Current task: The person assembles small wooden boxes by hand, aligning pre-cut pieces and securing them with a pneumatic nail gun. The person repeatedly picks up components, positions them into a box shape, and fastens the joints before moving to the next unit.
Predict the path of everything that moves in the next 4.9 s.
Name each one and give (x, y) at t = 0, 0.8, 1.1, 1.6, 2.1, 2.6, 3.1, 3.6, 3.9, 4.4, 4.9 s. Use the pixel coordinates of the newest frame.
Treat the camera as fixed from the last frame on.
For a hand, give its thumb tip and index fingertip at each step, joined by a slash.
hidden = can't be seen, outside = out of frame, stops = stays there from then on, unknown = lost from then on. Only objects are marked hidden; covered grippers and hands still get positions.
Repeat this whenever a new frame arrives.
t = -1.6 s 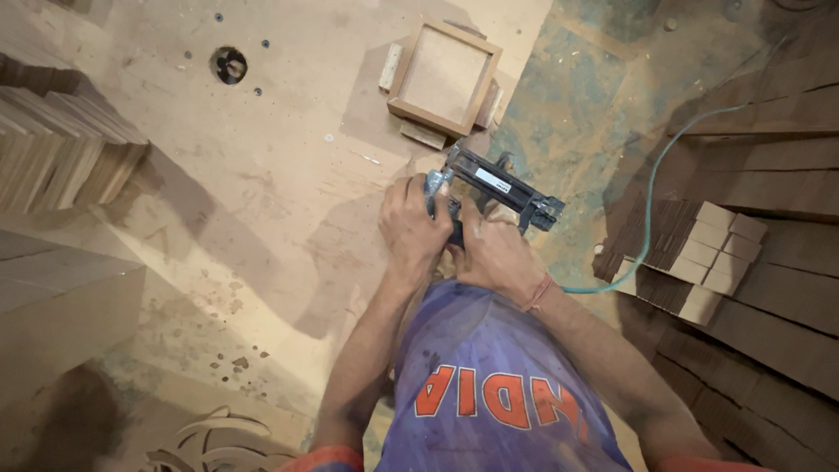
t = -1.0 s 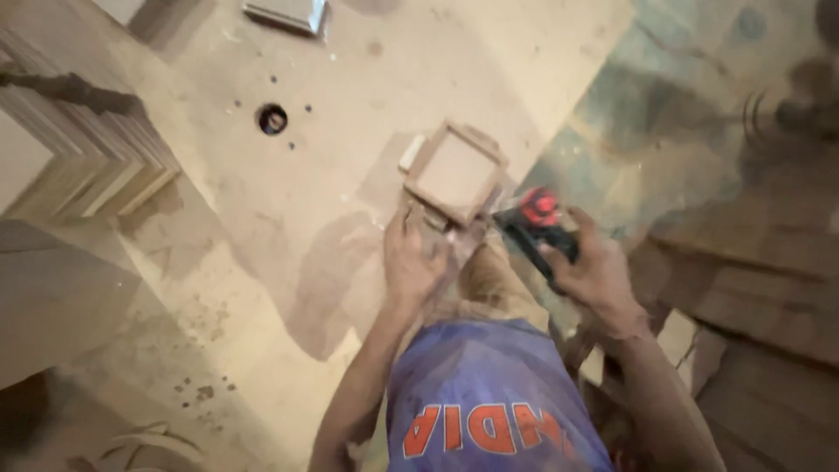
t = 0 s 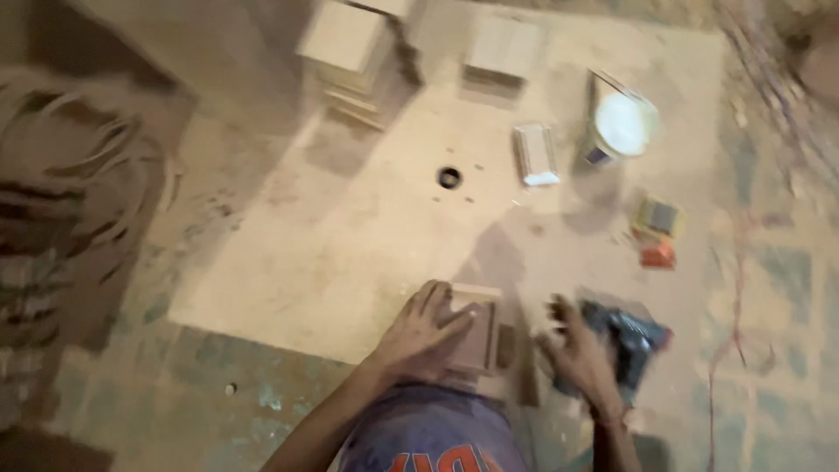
assembled square wooden box: (465, 334) outside outside outside hidden hidden hidden hidden hidden hidden hidden
grooved rectangular wooden piece: hidden hidden hidden hidden hidden hidden hidden (505, 7) (378, 153) (311, 260) (301, 265)
grooved rectangular wooden piece: hidden hidden hidden hidden hidden hidden hidden hidden hidden (237, 283) (253, 295)
left hand: (449, 377)/(473, 312) outside outside outside (283, 256)/(282, 241) (318, 280)/(319, 269) (328, 281)/(325, 268) unknown
right hand: (539, 332)/(558, 302) outside outside outside (472, 82)/(497, 58) (340, 83)/outside (501, 30)/(527, 25) (519, 35)/(551, 31) (428, 174)/(428, 156) (371, 288)/(364, 266) (372, 296)/(351, 274)

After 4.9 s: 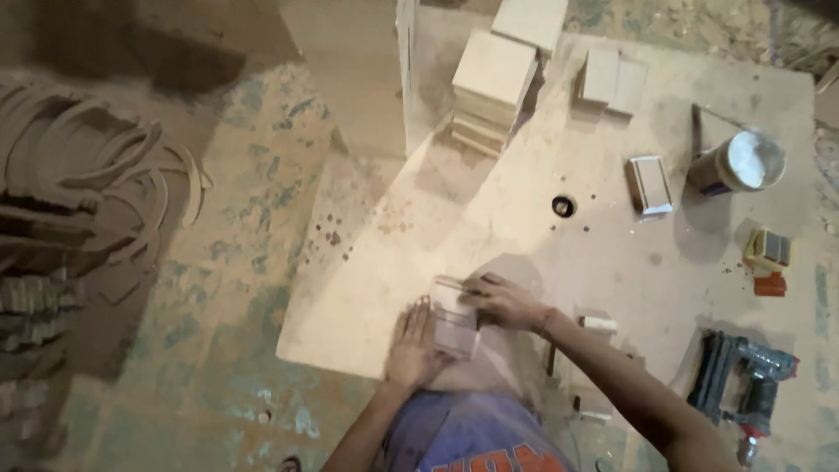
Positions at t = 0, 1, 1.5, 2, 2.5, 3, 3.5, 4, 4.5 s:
square wooden panel: (494, 68) (490, 76) (424, 319) (470, 308) (453, 279) (447, 285) (466, 288) stops
square wooden panel: hidden hidden hidden (422, 320) (433, 332) (443, 348) (446, 353) (445, 351) (439, 354)
left hand: (458, 357)/(427, 303) (435, 333)/(420, 300) (406, 314)/(410, 317) (393, 318)/(403, 326) (431, 293)/(435, 271) (435, 308)/(433, 282) (439, 312)/(429, 284) (429, 321)/(427, 293) (425, 314)/(422, 291)
right hand: (482, 323)/(462, 301) (482, 124)/(506, 51) (441, 321)/(437, 319) (473, 304)/(475, 299) (468, 280)/(467, 268) (454, 308)/(462, 286) (580, 77)/(608, 73) (618, 82)/(636, 83) (619, 108)/(638, 88)

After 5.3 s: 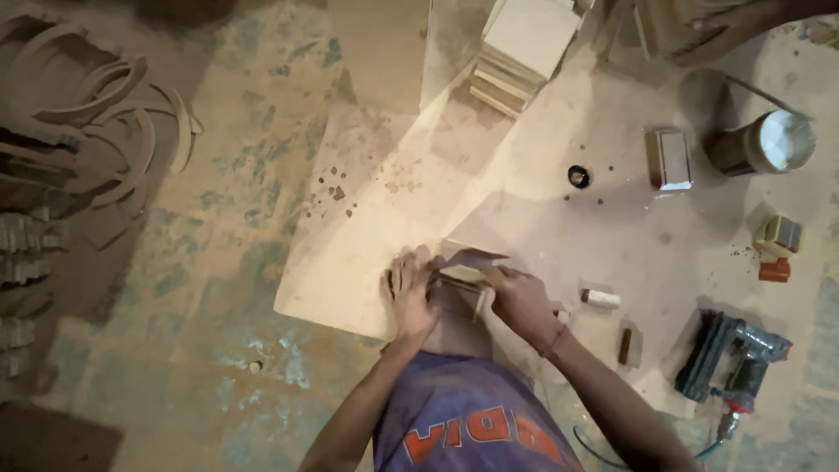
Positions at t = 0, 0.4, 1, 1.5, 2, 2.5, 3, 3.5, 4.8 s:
grooved rectangular wooden piece: (465, 271) (465, 271) (465, 271) (465, 271) (465, 271) (465, 271) (465, 271) (465, 271) (466, 292)
square wooden panel: (475, 253) (475, 253) (475, 253) (475, 253) (475, 253) (475, 253) (475, 253) (475, 253) (468, 273)
square wooden panel: (455, 330) (455, 330) (454, 295) (461, 282) (466, 282) (466, 282) (466, 282) (466, 282) (463, 306)
wooden piece with glued ends: (673, 159) (673, 159) (673, 159) (673, 159) (655, 159) (488, 290) (581, 285) (521, 280) (505, 305)
wooden piece with glued ends: hidden hidden hidden hidden hidden (481, 296) (397, 293) (395, 253) (430, 290)
left hand: (434, 292)/(428, 261) (434, 285)/(430, 267) (432, 302)/(432, 276) (429, 296)/(427, 277) (396, 295)/(386, 269) (475, 296)/(487, 268) (387, 297)/(408, 272) (411, 280)/(408, 246) (422, 302)/(433, 263)
right hand: (501, 289)/(485, 269) (492, 288)/(473, 263) (478, 309)/(469, 275) (492, 286)/(489, 258) (634, 154)/(668, 159) (498, 324)/(509, 268) (585, 293)/(567, 279) (500, 298)/(505, 270) (491, 325)/(479, 292)

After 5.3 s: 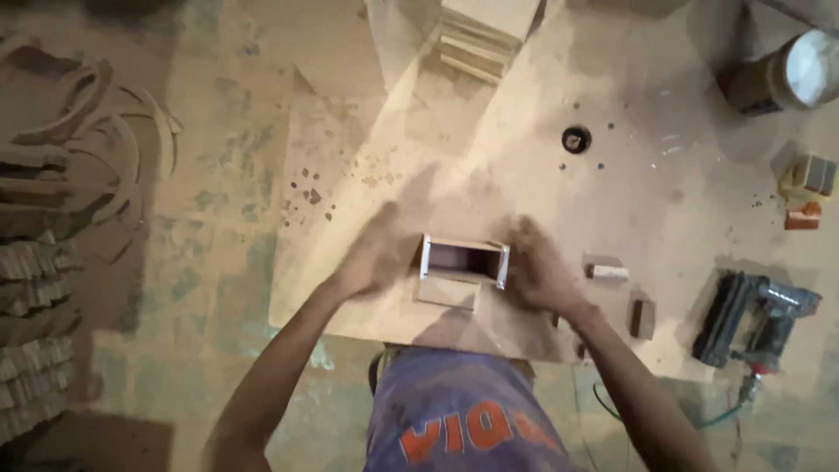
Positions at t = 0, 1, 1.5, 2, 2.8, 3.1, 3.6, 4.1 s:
grooved rectangular wooden piece: (447, 292) (447, 292) (447, 292) (447, 292) (472, 290) (459, 261) (453, 263) (453, 265)
square wooden panel: (461, 275) (469, 279) (467, 280) (467, 274) (443, 279) hidden hidden hidden
left hand: (395, 242)/(388, 201) (422, 247)/(442, 250) (424, 213)/(443, 189) (427, 293)/(423, 280) (462, 319)/(440, 249) (443, 282)/(442, 220) (453, 291)/(447, 230) (451, 289)/(439, 224)
right hand: (512, 265)/(519, 222) (524, 248)/(484, 244) (531, 234)/(491, 210) (557, 261)/(543, 238) (479, 324)/(470, 283) (474, 287)/(454, 260) (467, 295)/(446, 262) (465, 297)/(450, 259)

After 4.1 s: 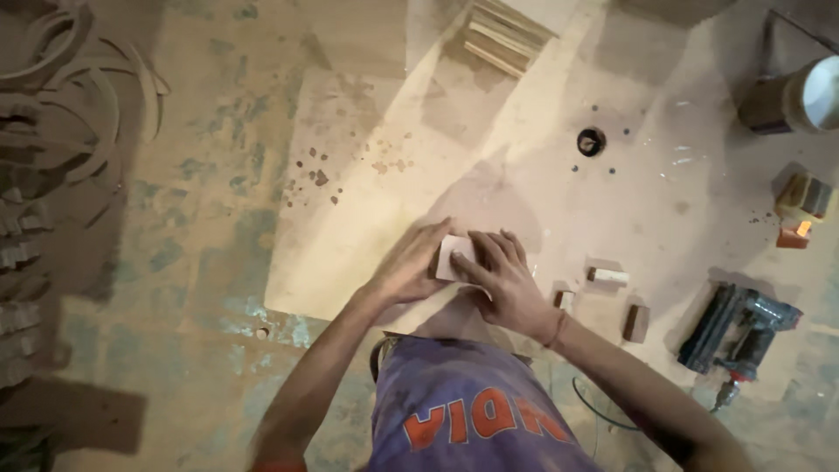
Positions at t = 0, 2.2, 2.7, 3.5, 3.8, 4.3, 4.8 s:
grooved rectangular wooden piece: (460, 258) hidden (439, 264) (493, 276) (572, 274) (578, 278) (584, 277)
square wooden panel: hidden (425, 276) (438, 310) (503, 324) (597, 323) stops
wooden piece with glued ends: hidden hidden (475, 320) (544, 331) (635, 328) stops
wooden piece with glued ends: hidden hidden (404, 297) (468, 314) (565, 314) stops
left hand: (456, 282)/(448, 216) (417, 271)/(399, 223) (401, 341)/(413, 259) (459, 347)/(479, 276) (535, 340)/(580, 290) (557, 323)/(590, 293) (575, 305)/(597, 293)
right hand: (471, 291)/(460, 253) (425, 334)/(478, 276) (472, 356)/(496, 278) (547, 356)/(557, 285) (626, 363)/(646, 296) (620, 340)/(628, 287) (626, 361)/(636, 286)

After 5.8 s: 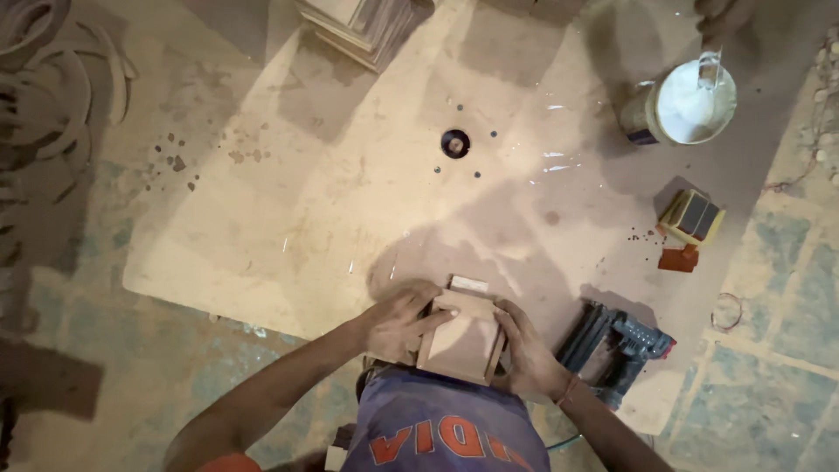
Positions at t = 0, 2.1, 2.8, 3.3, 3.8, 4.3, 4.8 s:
pneumatic nail gun: (613, 349) (613, 349) (613, 349) (596, 348) (575, 361) (523, 366) (525, 363)
square wooden panel: (461, 341) (457, 314) (470, 318) (453, 337) stops
wooden piece with glued ends: (497, 349) hidden hidden (484, 336) (487, 337) (486, 338) (479, 334)
left hand: (413, 360)/(453, 309) (468, 298)/(428, 262) (453, 314)/(436, 280) (497, 342)/(482, 296) (491, 328)/(480, 306) (486, 330)/(480, 308) (482, 338)/(476, 315)
right hand: (485, 379)/(498, 307) (465, 299)/(466, 253) (496, 340)/(504, 297) (601, 379)/(633, 373) (579, 377)/(582, 367) (533, 375)/(522, 364) (527, 380)/(522, 368)

